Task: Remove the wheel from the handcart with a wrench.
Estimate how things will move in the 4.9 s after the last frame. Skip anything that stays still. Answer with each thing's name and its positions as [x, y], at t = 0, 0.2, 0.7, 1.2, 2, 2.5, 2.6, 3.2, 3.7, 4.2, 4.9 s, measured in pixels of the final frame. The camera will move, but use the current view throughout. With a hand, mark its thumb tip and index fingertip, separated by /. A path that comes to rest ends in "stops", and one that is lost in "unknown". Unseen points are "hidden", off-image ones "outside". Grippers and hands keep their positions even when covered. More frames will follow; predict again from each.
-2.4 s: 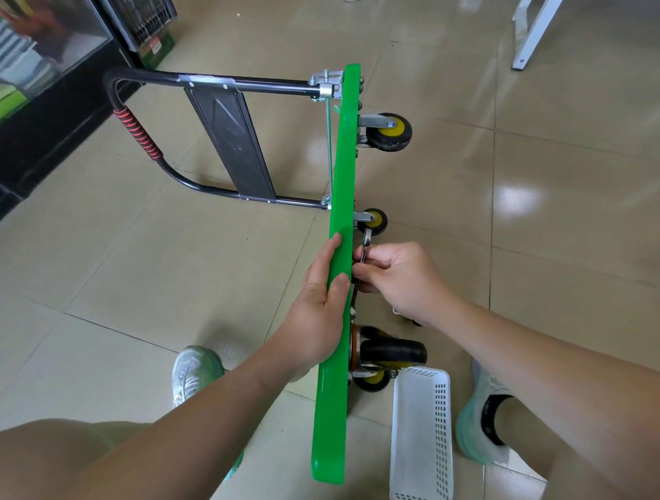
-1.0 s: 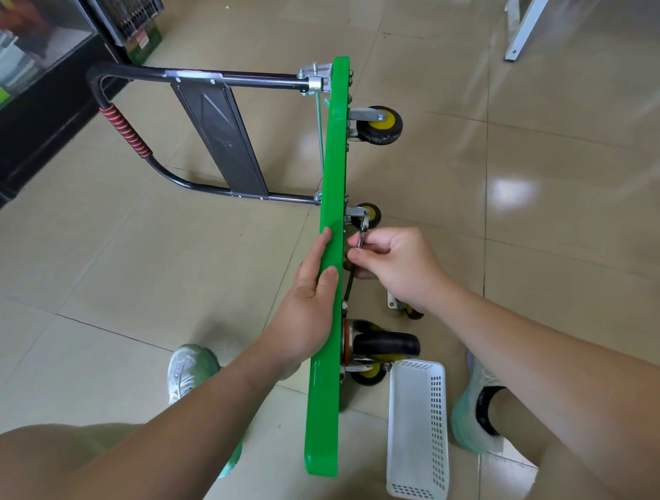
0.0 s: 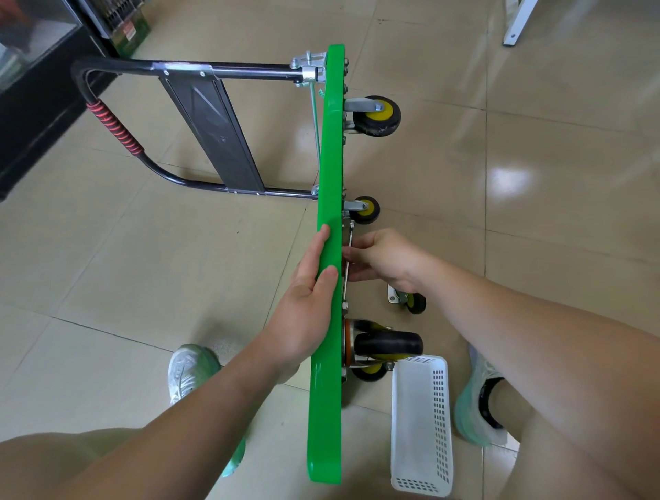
silver metal wrench: [348, 264] [348, 265] [346, 263] [346, 265] [347, 261] [349, 258] [355, 250] [350, 261] [352, 264] [358, 259] [351, 262]
right hand: [342, 251]/[337, 252] [340, 252]/[336, 254] [343, 255]/[335, 254] [342, 252]/[334, 255] [337, 252]/[334, 253] [341, 238]/[344, 239] [348, 230]/[348, 231] [348, 238]/[345, 240] [343, 250]/[340, 248] [358, 232]/[353, 236] [348, 241]/[340, 243]

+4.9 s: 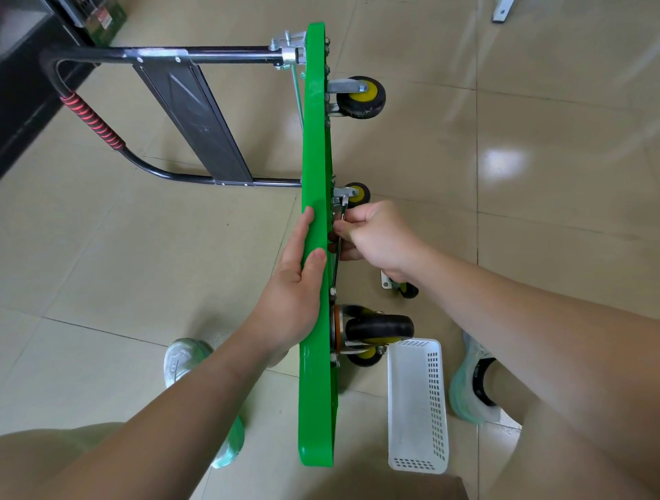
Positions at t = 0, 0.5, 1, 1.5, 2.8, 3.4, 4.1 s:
silver metal wrench: [338, 247] [339, 248] [351, 230] [342, 245] [338, 247] [342, 243] [336, 245]
right hand: [334, 226]/[326, 229] [334, 229]/[323, 229] [347, 203]/[344, 207] [337, 225]/[337, 229] [333, 235]/[329, 237] [339, 222]/[331, 222] [329, 226]/[321, 227]

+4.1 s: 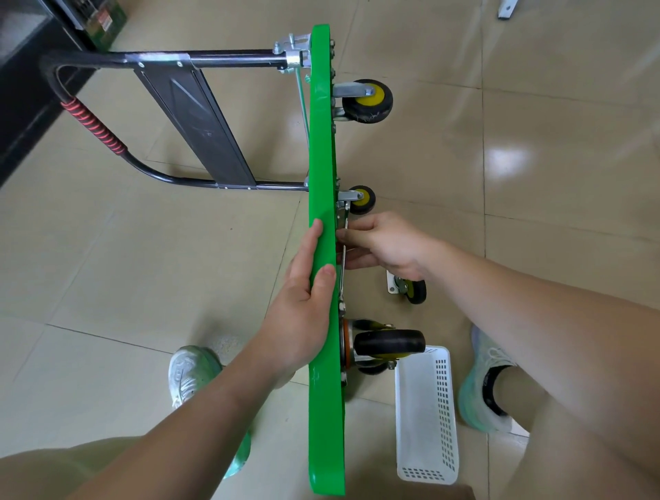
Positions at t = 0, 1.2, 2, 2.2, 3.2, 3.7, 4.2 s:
silver metal wrench: [344, 256] [361, 252] [345, 256] [346, 258] [350, 260] [359, 241] [347, 255]
right hand: [337, 236]/[329, 237] [358, 229]/[353, 234] [340, 233]/[336, 240] [343, 239]/[339, 245] [344, 248]/[336, 243] [359, 222]/[350, 218] [342, 233]/[337, 239]

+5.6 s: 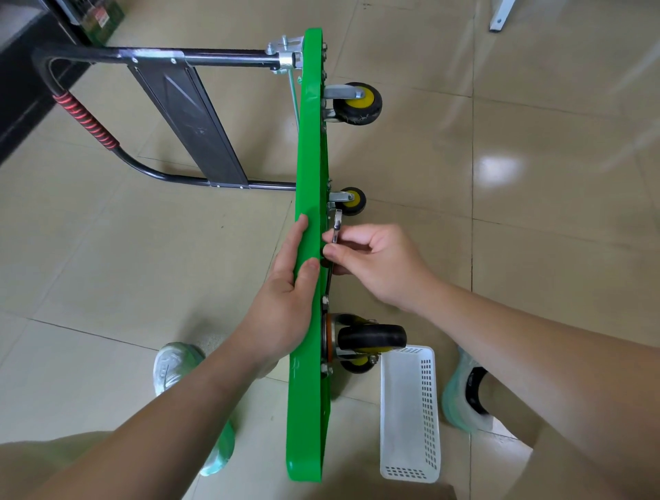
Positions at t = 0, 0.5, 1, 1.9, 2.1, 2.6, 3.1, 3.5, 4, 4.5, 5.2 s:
silver metal wrench: [333, 255] [341, 245] [335, 258] [331, 256] [334, 262] [345, 244] [335, 256] [333, 262] [339, 255] [349, 241] [332, 256]
right hand: [327, 250]/[322, 237] [339, 224]/[333, 229] [331, 237]/[327, 244] [323, 250]/[320, 252] [328, 260]/[322, 253] [344, 224]/[340, 235] [332, 235]/[328, 245] [327, 244]/[324, 252] [334, 247]/[323, 244] [349, 224]/[343, 217] [327, 235]/[322, 241]

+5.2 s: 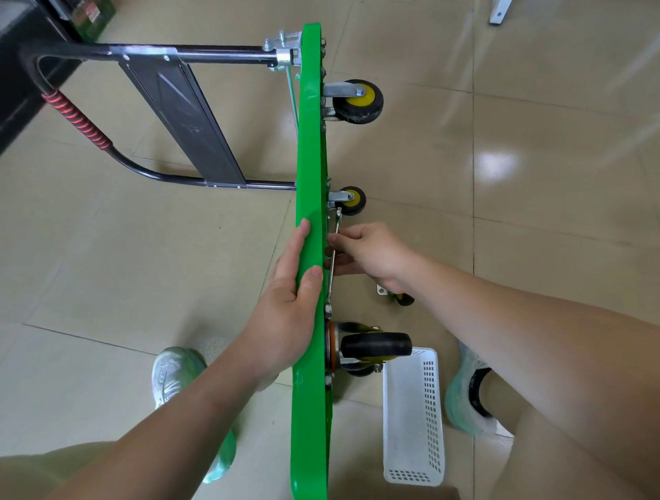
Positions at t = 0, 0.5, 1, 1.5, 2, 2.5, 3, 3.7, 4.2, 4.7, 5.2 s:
silver metal wrench: [333, 260] [335, 266] [333, 264] [338, 265] [356, 237] [336, 257] [330, 260] [335, 260] [345, 259] [342, 252] [334, 267]
right hand: [328, 239]/[323, 245] [327, 249]/[322, 254] [328, 246]/[323, 252] [331, 264]/[325, 254] [355, 223]/[351, 212] [331, 235]/[326, 239] [324, 241]/[318, 244] [331, 242]/[325, 246] [339, 257]/[334, 241] [340, 230]/[334, 233] [326, 253]/[324, 256]

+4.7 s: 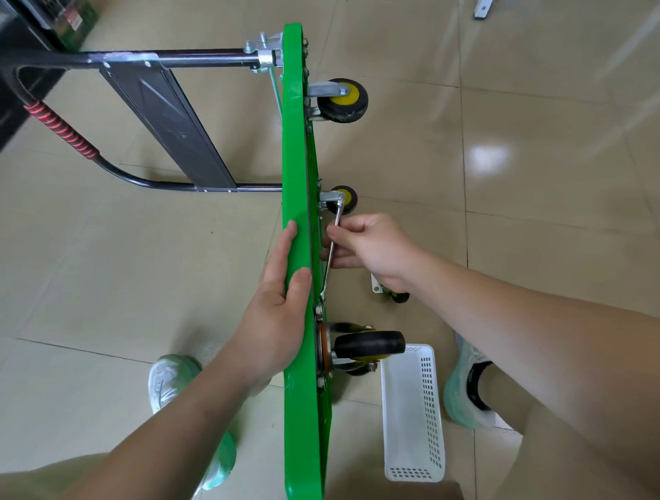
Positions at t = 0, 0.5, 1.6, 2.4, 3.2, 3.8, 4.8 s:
silver metal wrench: [331, 253] [324, 268] [340, 251] [323, 263] [342, 268] [335, 259] [328, 266]
right hand: [329, 231]/[323, 234] [316, 254]/[314, 257] [339, 238]/[333, 225] [316, 249]/[312, 253] [336, 265]/[331, 249] [331, 233]/[328, 238] [320, 262]/[312, 260]

